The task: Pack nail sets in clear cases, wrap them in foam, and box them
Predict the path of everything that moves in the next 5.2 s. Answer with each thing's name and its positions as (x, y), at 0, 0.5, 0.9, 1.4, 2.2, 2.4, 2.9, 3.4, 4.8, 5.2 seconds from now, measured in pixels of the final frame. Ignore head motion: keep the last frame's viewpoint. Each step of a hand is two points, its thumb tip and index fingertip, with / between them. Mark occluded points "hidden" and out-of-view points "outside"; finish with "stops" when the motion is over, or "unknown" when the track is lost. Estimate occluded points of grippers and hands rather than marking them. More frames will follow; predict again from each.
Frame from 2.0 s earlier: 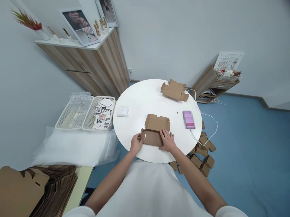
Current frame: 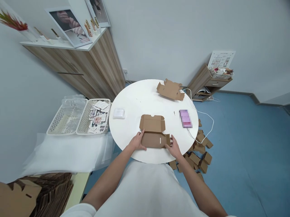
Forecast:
brown cardboard mailer box: (153, 132) (153, 131) (155, 130) (157, 124) (156, 123) (156, 123) (156, 123) (156, 123) (156, 125) (156, 122)
white foam-wrapped packet: (119, 113) (119, 113) (119, 113) (119, 113) (119, 113) (118, 113) (117, 115) (151, 126) (158, 131) (158, 131)
left hand: (146, 151)/(145, 130) (151, 150)/(147, 131) (147, 143)/(143, 132) (148, 137)/(145, 132) (117, 119)/(112, 116) (118, 116)/(114, 113) (116, 120)/(115, 116) (148, 133)/(147, 127) (148, 140)/(144, 133) (148, 135)/(143, 127)
right hand: (166, 144)/(172, 134) (163, 141)/(164, 134) (166, 140)/(166, 137) (165, 134)/(167, 132) (126, 121)/(128, 119) (122, 115)/(126, 113) (124, 120)/(126, 116) (157, 133)/(157, 128) (168, 123)/(170, 121) (165, 121)/(163, 120)

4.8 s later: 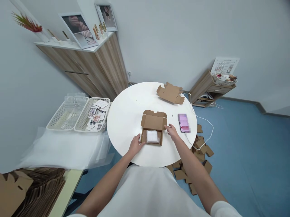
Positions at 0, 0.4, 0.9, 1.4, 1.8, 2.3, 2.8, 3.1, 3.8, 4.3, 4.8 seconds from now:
brown cardboard mailer box: (153, 128) (153, 125) (152, 127) (151, 135) (150, 138) (150, 138) (147, 136) (149, 132) (149, 128) (149, 129) (149, 136)
left hand: (144, 142)/(140, 134) (145, 137)/(140, 128) (141, 126)/(142, 121) (137, 131)/(141, 131) (143, 139)/(139, 131) (142, 147)/(139, 136) (137, 139)/(139, 133) (139, 130)/(139, 130) (138, 127)/(141, 124) (140, 127)/(140, 125) (140, 142)/(139, 138)
right hand: (165, 127)/(168, 125) (162, 124)/(161, 122) (162, 128)/(160, 126) (164, 139)/(160, 130) (161, 139)/(162, 134) (157, 150)/(161, 138) (158, 141)/(159, 134) (160, 129)/(160, 131) (159, 124)/(158, 126) (159, 129)/(159, 126) (158, 143)/(160, 140)

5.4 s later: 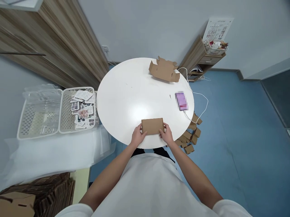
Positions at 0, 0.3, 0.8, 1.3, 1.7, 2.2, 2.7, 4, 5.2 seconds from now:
brown cardboard mailer box: (152, 126) (167, 127) (217, 134) hidden hidden hidden hidden hidden hidden
card of pink press-on nails: (83, 113) (83, 113) (83, 113) (83, 113) (83, 113) (83, 113) (83, 113) (86, 113) (150, 122)
left hand: (146, 132)/(142, 123) (161, 133)/(156, 123) (209, 138)/(208, 126) (190, 139)/(188, 133) (126, 149)/(124, 143) (81, 160)/(79, 154) (75, 128)/(72, 121) (84, 119)/(81, 111) (146, 128)/(145, 118)
right hand: (161, 130)/(163, 123) (176, 134)/(178, 128) (219, 143)/(226, 141) (200, 143)/(197, 137) (150, 137)/(147, 134) (97, 148)/(96, 144) (82, 117)/(82, 112) (88, 118)/(90, 108) (156, 127)/(156, 118)

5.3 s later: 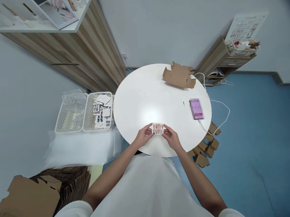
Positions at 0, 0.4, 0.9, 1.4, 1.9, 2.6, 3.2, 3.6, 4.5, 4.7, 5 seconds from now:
card of pink press-on nails: (158, 128) (134, 124) (131, 123) (127, 116) stops
clear hinged plastic case: hidden hidden hidden hidden hidden hidden (72, 123) (79, 121) (88, 147) (113, 150) (147, 148)
left hand: (153, 135)/(152, 124) (130, 129)/(131, 120) (128, 130)/(127, 121) (125, 124)/(122, 116) (124, 127)/(121, 120) (83, 145)/(76, 139) (71, 128)/(69, 123) unknown
right hand: (163, 134)/(164, 125) (139, 127)/(138, 120) (135, 128)/(136, 120) (129, 122)/(131, 115) (132, 123)/(134, 118) (98, 134)/(98, 129) (77, 124)/(78, 118) (80, 121)/(83, 115) (94, 149)/(97, 136) (117, 155)/(122, 140) (155, 145)/(154, 142)

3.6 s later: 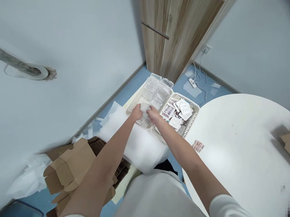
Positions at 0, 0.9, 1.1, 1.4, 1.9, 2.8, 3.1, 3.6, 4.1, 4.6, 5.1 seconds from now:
clear hinged plastic case: (145, 110) (181, 192) outside outside outside outside outside outside (237, 199) (230, 189) (237, 192)
right hand: (146, 112)/(148, 104) (191, 208)/(193, 184) outside outside outside outside outside outside/(267, 213) (246, 216)/(243, 202) (237, 206)/(236, 193) (240, 203)/(241, 191)

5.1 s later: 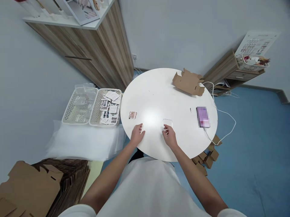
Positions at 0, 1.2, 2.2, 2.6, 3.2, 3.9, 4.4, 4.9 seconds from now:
card of pink press-on nails: (133, 115) (133, 116) (148, 126) (167, 134) (166, 134) (167, 136) (174, 138) (177, 141)
clear hinged plastic case: (168, 126) (168, 126) (168, 126) (168, 126) (168, 126) (167, 131) (174, 133) (177, 140)
left hand: (144, 132)/(143, 124) (129, 121)/(131, 113) (144, 131)/(146, 120) (162, 140)/(165, 131) (162, 140)/(165, 129) (162, 137)/(163, 134) (169, 139)/(167, 133) (172, 142)/(170, 135)
right hand: (164, 132)/(164, 125) (137, 121)/(138, 114) (151, 132)/(153, 121) (170, 141)/(170, 131) (169, 141)/(169, 130) (173, 139)/(171, 133) (182, 135)/(180, 132) (186, 137)/(183, 135)

